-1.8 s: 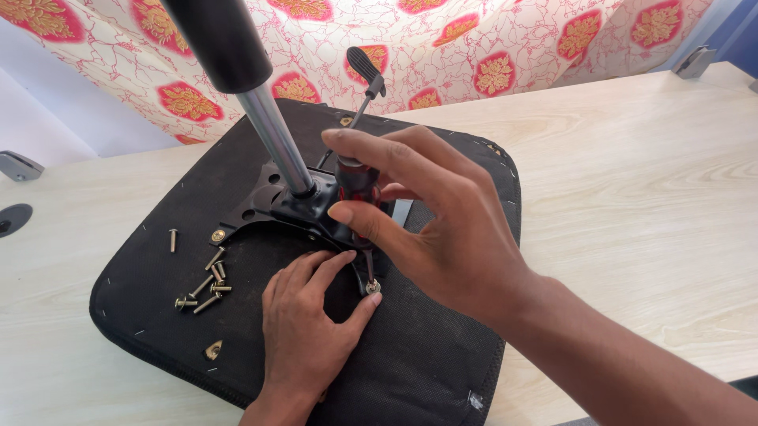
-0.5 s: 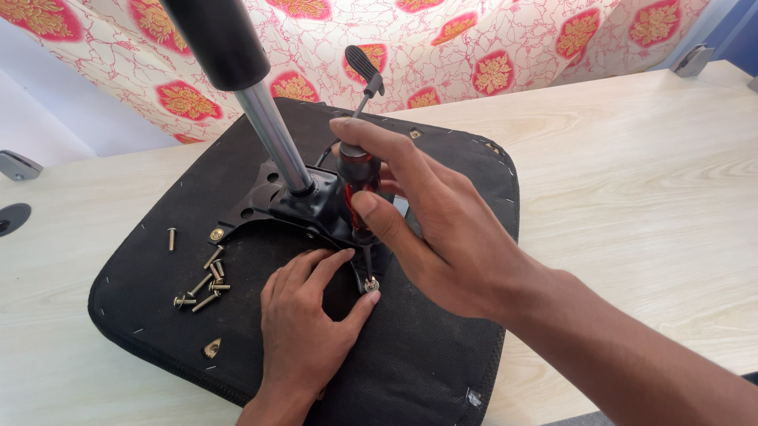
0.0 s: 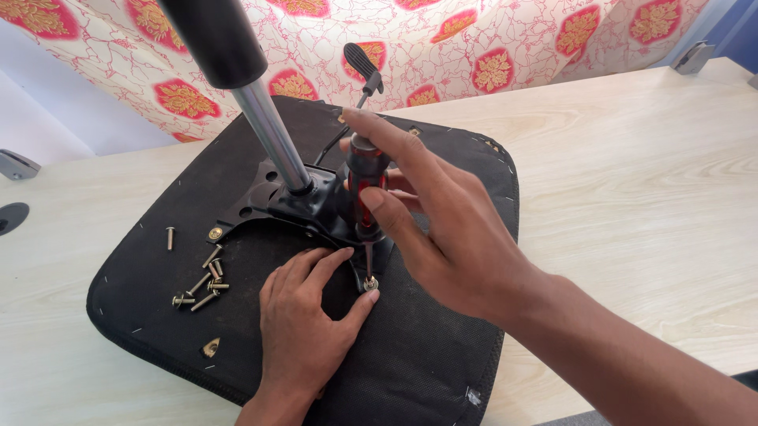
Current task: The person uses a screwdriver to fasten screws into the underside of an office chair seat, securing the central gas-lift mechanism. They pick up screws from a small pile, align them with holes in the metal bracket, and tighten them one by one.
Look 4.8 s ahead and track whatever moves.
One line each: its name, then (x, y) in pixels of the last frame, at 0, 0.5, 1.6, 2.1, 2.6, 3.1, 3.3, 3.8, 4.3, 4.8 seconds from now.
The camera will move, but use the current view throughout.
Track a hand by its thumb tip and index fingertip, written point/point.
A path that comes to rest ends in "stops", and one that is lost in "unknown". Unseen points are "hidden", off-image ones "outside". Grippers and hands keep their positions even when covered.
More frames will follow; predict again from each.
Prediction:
right hand: (361, 196)/(351, 106) (354, 202)/(345, 127) (356, 217)/(346, 123) (365, 208)/(356, 114) (344, 209)/(334, 126) (342, 217)/(349, 128) (351, 192)/(336, 111) (345, 200)/(336, 119) (338, 220)/(337, 135) (343, 224)/(340, 138)

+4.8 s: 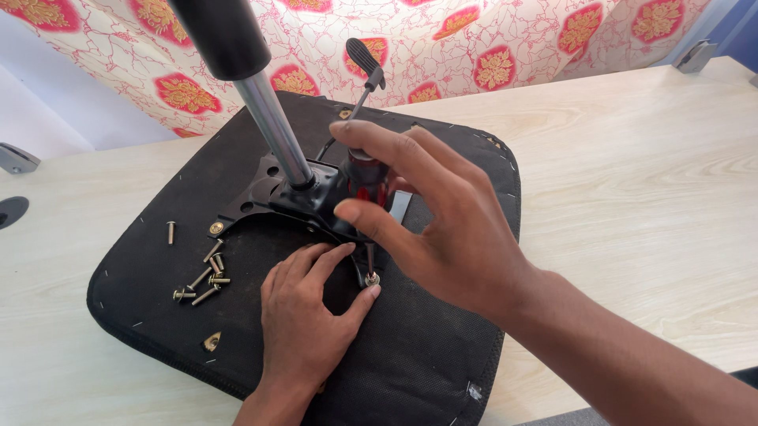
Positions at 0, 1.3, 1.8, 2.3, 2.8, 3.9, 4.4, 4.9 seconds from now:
red and black screwdriver: (368, 195) (357, 193) (363, 192) (363, 192) (353, 195) (352, 197) (361, 197) (366, 195)
right hand: (349, 217)/(348, 129) (347, 195)/(332, 122) (361, 192)/(350, 119) (364, 199)/(351, 119) (336, 205)/(320, 126) (351, 198)/(326, 123) (353, 198)/(331, 123) (354, 200)/(352, 125)

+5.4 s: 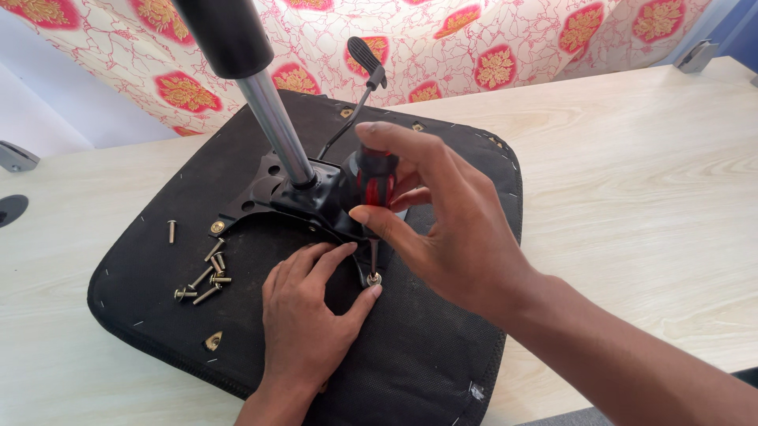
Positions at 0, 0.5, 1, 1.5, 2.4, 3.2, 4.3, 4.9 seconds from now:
right hand: (359, 218)/(369, 130) (351, 220)/(350, 134) (355, 212)/(349, 131) (355, 209)/(353, 123) (350, 201)/(358, 127) (355, 204)/(357, 135) (390, 182)/(367, 119) (377, 185)/(357, 117)

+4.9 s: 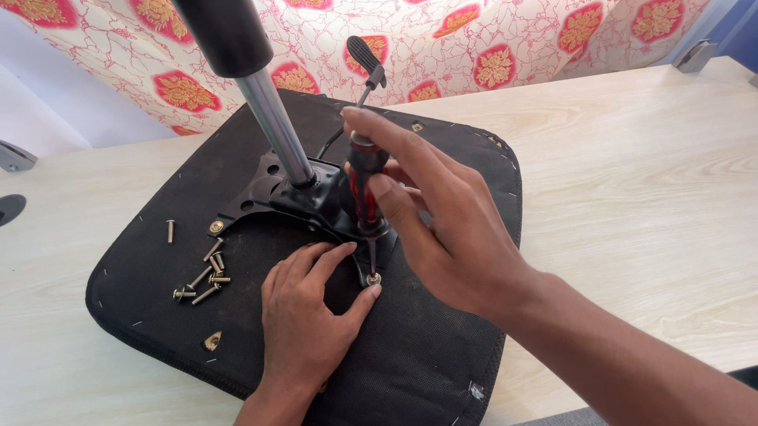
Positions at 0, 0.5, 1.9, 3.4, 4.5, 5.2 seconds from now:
right hand: (377, 184)/(358, 115) (358, 198)/(349, 120) (351, 205)/(359, 125) (364, 196)/(350, 126) (352, 226)/(355, 139) (368, 195)/(356, 113)

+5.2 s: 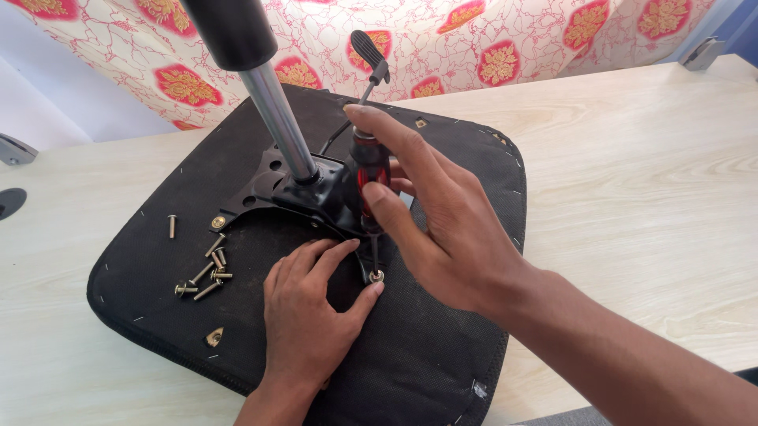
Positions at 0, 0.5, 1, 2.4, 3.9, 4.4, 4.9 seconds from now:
right hand: (371, 191)/(359, 108) (369, 191)/(344, 123) (360, 187)/(344, 120) (346, 209)/(346, 121) (340, 212)/(348, 131) (348, 211)/(350, 121) (358, 202)/(360, 123)

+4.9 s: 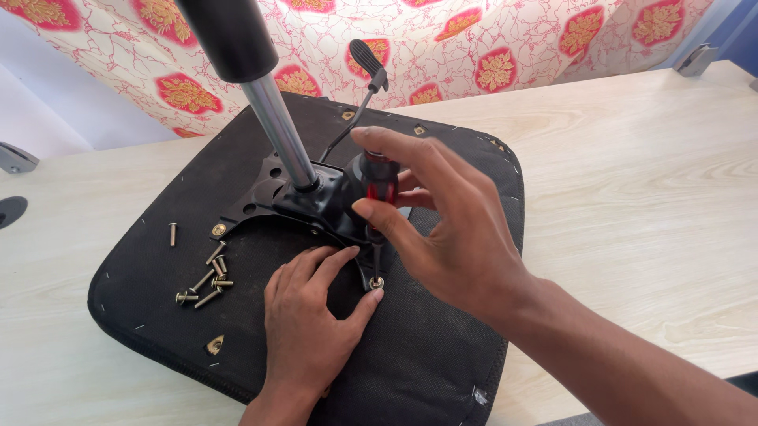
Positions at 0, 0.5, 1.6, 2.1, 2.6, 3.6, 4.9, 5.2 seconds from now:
right hand: (358, 208)/(360, 131) (355, 204)/(350, 131) (351, 208)/(349, 130) (371, 190)/(361, 118) (373, 188)/(351, 119) (378, 188)/(367, 109) (342, 213)/(349, 137) (368, 192)/(356, 119)

